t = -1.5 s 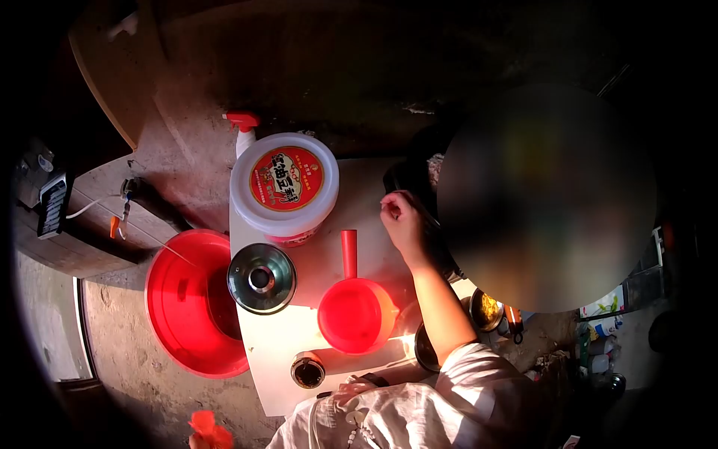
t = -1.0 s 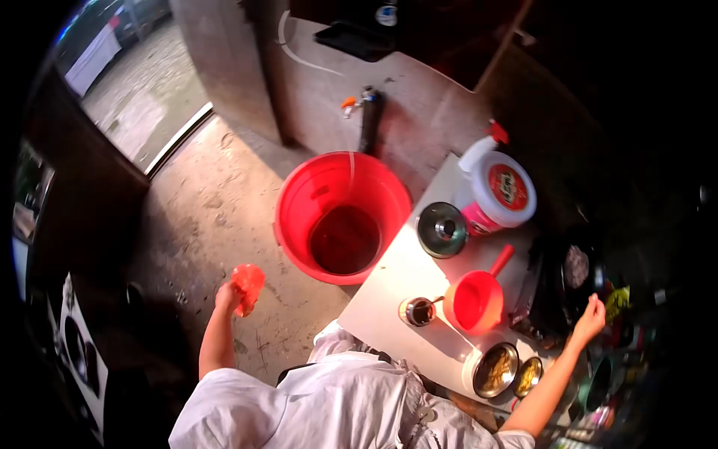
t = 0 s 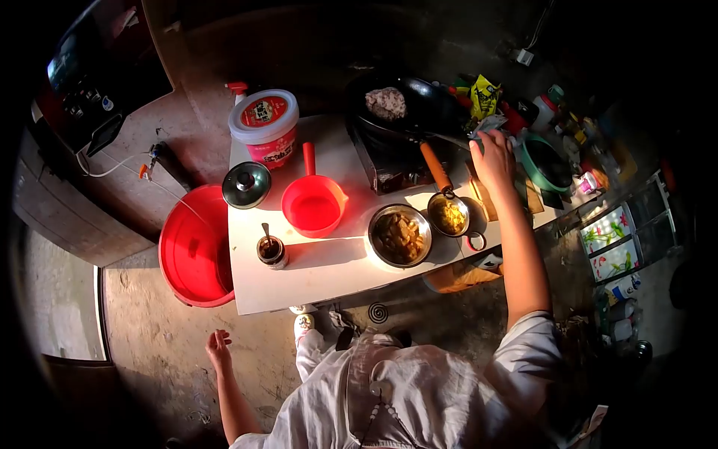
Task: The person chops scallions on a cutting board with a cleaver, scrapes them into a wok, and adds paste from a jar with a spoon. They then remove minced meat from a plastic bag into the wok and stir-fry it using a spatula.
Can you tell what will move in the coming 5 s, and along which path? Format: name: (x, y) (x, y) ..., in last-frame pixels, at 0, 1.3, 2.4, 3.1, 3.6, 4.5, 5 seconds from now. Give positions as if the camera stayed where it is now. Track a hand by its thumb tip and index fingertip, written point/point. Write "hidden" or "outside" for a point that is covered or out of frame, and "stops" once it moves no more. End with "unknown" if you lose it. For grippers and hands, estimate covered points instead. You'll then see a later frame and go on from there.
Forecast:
metal spatula: (447, 139) (434, 81) (447, 102) (460, 103) (458, 84) (426, 62) (445, 56)
black wok with wooden handle: (398, 110) (409, 100) stops
left hand: (215, 330)/(224, 331) (447, 153)/(441, 161) (453, 163)/(448, 164) stops
right hand: (474, 143)/(480, 132) (454, 76)/(451, 78) (472, 100)/(470, 101) (494, 96)/(492, 96) (492, 82)/(490, 82) (447, 47)/(438, 45) (473, 49)/(467, 48)

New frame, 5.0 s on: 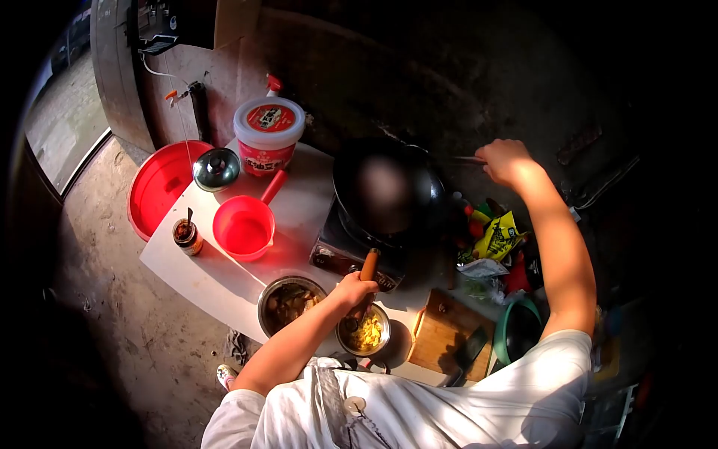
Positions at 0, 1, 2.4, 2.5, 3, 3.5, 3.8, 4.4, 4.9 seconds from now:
metal spatula: (451, 159) (440, 189) (439, 191) (437, 196) (420, 186) (394, 197) (419, 177) (404, 206) (417, 171)
minced meat: (383, 186) (381, 208) (380, 193) (380, 192) (377, 196) (373, 191) (372, 195) (379, 187) (382, 192)
right hand: (490, 168)/(486, 164) (493, 194)/(493, 193) (486, 196)/(482, 195) (485, 206)/(481, 204) (468, 196)/(466, 192) (442, 194)/(439, 194) (474, 183)/(471, 185) (450, 215)/(445, 209) (460, 171)/(458, 170)

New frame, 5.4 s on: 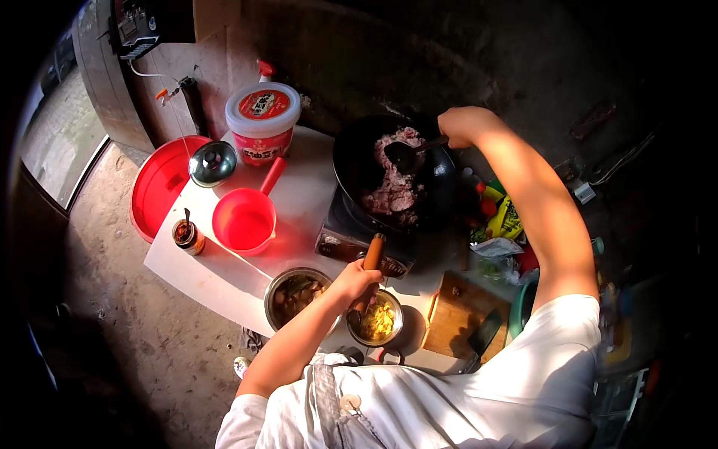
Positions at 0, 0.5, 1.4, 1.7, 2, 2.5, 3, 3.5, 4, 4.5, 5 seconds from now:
metal spatula: (422, 148) (454, 144) (443, 157) (434, 138) (431, 131) (449, 149) (449, 150) (409, 133) (411, 131) (447, 174) (457, 181)
right hand: (456, 142)/(452, 138) (507, 160)/(497, 159) (489, 165)/(484, 163) (473, 128)/(470, 123) (467, 115)/(465, 109) (477, 150)/(477, 143) (493, 155)/(494, 153) (449, 115)/(445, 110) (450, 112)/(447, 104) (499, 192)/(494, 192) (479, 208)/(480, 209)

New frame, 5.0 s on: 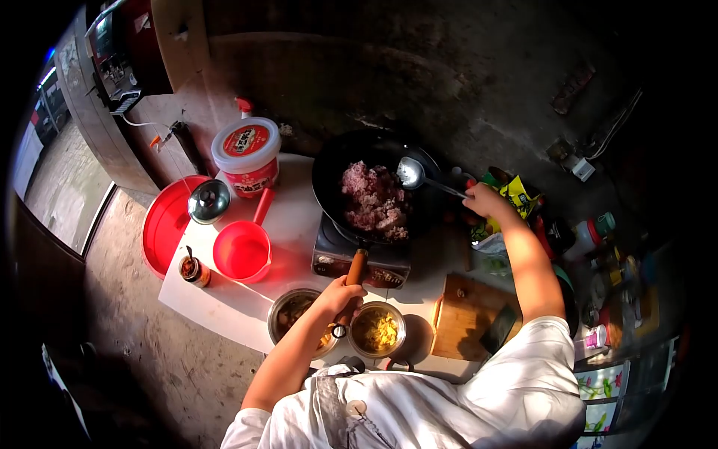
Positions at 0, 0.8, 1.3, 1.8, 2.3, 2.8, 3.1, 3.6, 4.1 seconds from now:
metal spatula: (435, 184) (438, 189) (426, 229) (430, 229) (410, 234) (443, 191) (431, 224) (415, 232) (433, 212)
minced meat: (375, 199) (366, 206) (366, 204) (366, 202) (350, 203) (370, 201) (368, 202) (355, 203) (366, 201)
right hand: (462, 208)/(464, 209) (476, 214)/(479, 206) (458, 238)/(455, 242) (470, 249)/(467, 254) (456, 261)/(459, 253) (475, 221)/(480, 215) (463, 241)/(461, 243) (454, 259)/(455, 247) (462, 235)/(467, 234)

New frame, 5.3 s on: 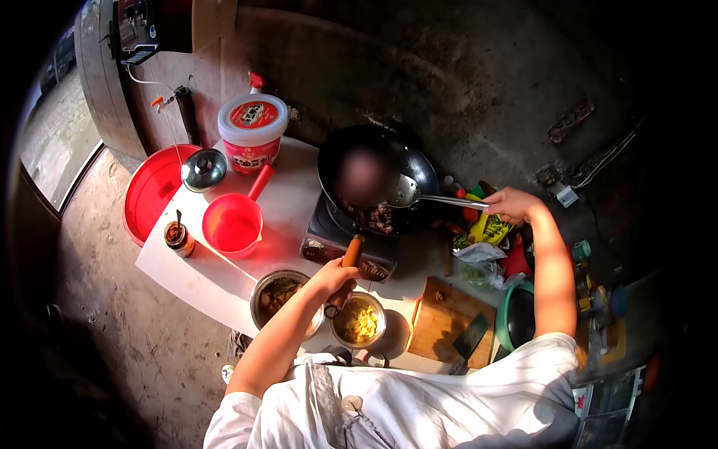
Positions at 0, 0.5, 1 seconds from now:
metal spatula: (438, 199) (423, 196) (428, 194)
minced meat: (365, 189) (366, 186) (381, 183)
right hand: (482, 214)/(474, 211) (452, 183)/(453, 185) (484, 154)/(470, 179)

